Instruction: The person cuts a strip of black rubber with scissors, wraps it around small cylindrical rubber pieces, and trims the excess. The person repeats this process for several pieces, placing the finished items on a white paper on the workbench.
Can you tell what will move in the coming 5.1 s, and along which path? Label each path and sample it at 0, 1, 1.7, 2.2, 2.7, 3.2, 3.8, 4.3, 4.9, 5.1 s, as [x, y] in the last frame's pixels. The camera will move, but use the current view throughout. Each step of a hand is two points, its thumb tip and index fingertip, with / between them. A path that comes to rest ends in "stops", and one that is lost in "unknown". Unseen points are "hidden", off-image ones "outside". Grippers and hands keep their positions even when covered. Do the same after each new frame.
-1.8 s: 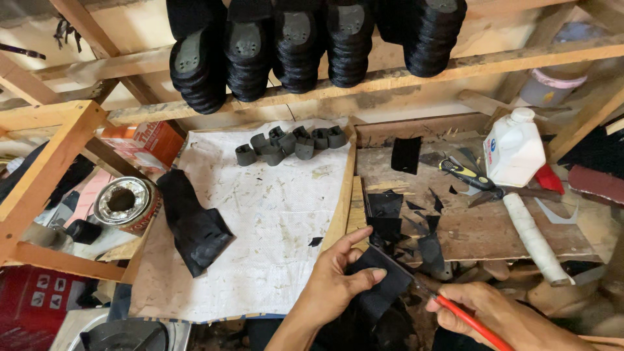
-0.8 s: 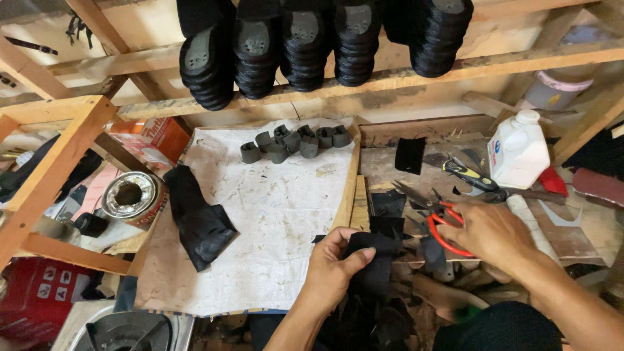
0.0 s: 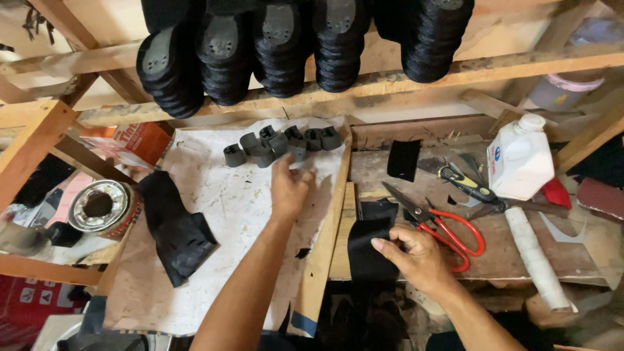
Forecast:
black rubber strip: [371, 251] [378, 256] [399, 253] [435, 249] [429, 259] outside outside outside outside outside
small dark gray cylindrical rubber piece: [296, 149] [300, 204] [340, 295] outside [349, 345] [365, 317] [371, 325] stops
left hand: [312, 171]/[291, 156] [311, 214]/[296, 190] [334, 299]/[338, 270] outside/[409, 334] [338, 345]/[352, 295] [360, 327]/[363, 295] [368, 337]/[375, 305] [370, 338]/[376, 305] [373, 337]/[376, 303] [381, 345]/[374, 304]
right hand: [376, 245]/[385, 252] [381, 247]/[389, 249] [400, 238]/[397, 234] [455, 213]/[429, 212] [454, 248]/[443, 236] [420, 347]/[410, 338] [396, 335]/[402, 327] [397, 333]/[401, 325] [394, 330]/[402, 325] [391, 329]/[403, 325]

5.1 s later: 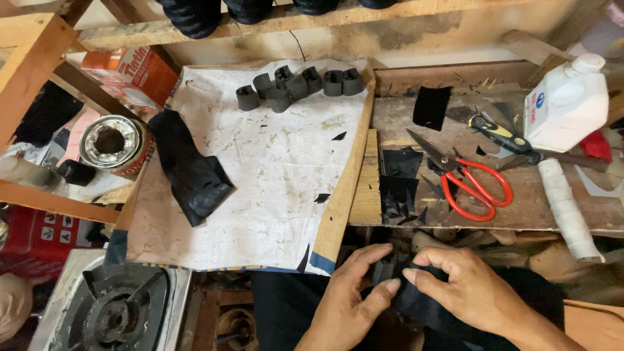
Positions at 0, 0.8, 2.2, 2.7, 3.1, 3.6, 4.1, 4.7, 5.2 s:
black rubber strip: [417, 302] [406, 306] [413, 315] [404, 317] [405, 322] [406, 327] [411, 325] [402, 320] [398, 324]
small dark gray cylindrical rubber piece: [386, 272] [386, 273] [377, 282] [377, 293] [380, 298] [383, 302] [386, 288] [380, 301] [384, 300]
left hand: [395, 288]/[390, 251] [394, 290]/[383, 253] [388, 310]/[379, 260] [376, 317]/[376, 274] [374, 325]/[380, 280] [375, 325]/[392, 280] [394, 317]/[385, 276] [374, 328]/[383, 294] [375, 315]/[392, 278]
right hand: [405, 274]/[415, 272] [407, 290]/[412, 276] [413, 306]/[419, 295] [421, 306]/[424, 297] [417, 307]/[421, 300] [413, 317]/[416, 309] [414, 312]/[416, 298] [416, 309]/[423, 307] [412, 305]/[421, 303]

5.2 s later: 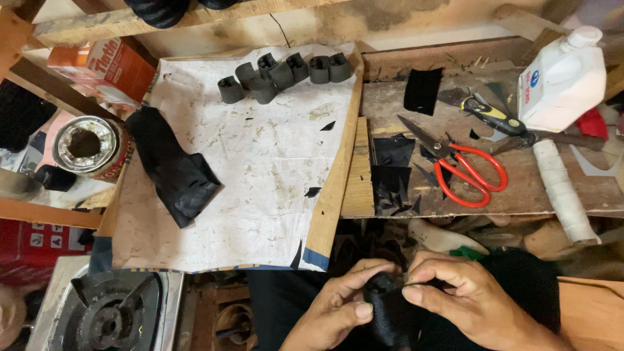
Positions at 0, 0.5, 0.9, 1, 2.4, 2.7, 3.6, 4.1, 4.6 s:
red-handled scissors: [447, 154] [447, 154] [447, 154] [447, 154] [447, 154] [447, 154] [428, 310] [417, 308] [420, 311]
black rubber strip: [396, 314] [401, 300] [402, 309] [403, 311] [396, 292] [386, 277] [371, 237] [392, 248] [388, 250]
small dark gray cylindrical rubber piece: [381, 291] [370, 276] [370, 288] [372, 292] [367, 266] [354, 255] [338, 220] [358, 232] [358, 233]
left hand: [372, 307]/[389, 268] [384, 304]/[368, 256] [376, 314]/[370, 268] [376, 319]/[372, 273] [369, 291]/[357, 252] [357, 276]/[344, 242] [343, 240]/[328, 211] [360, 251]/[346, 221] [361, 253]/[347, 223]
right hand: [409, 295]/[418, 292] [412, 310]/[416, 300] [422, 306]/[425, 300] [420, 302]/[423, 296] [433, 261]/[433, 242] [458, 185]/[471, 163] [435, 330]/[422, 321] [427, 332]/[413, 314] [431, 334]/[419, 320]

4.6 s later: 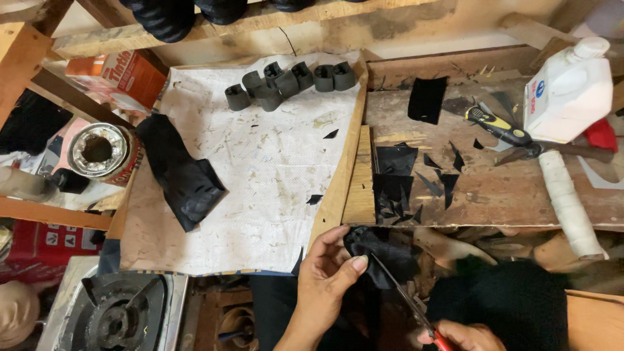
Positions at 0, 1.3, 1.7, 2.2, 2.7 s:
black rubber strip: [390, 258] [397, 268] stops
small dark gray cylindrical rubber piece: [360, 241] [375, 254] stops
left hand: [362, 261]/[349, 230] [379, 273]/[367, 240] [383, 276]/[371, 241] stops
right hand: [434, 345]/[422, 330] [428, 341]/[416, 321] stops

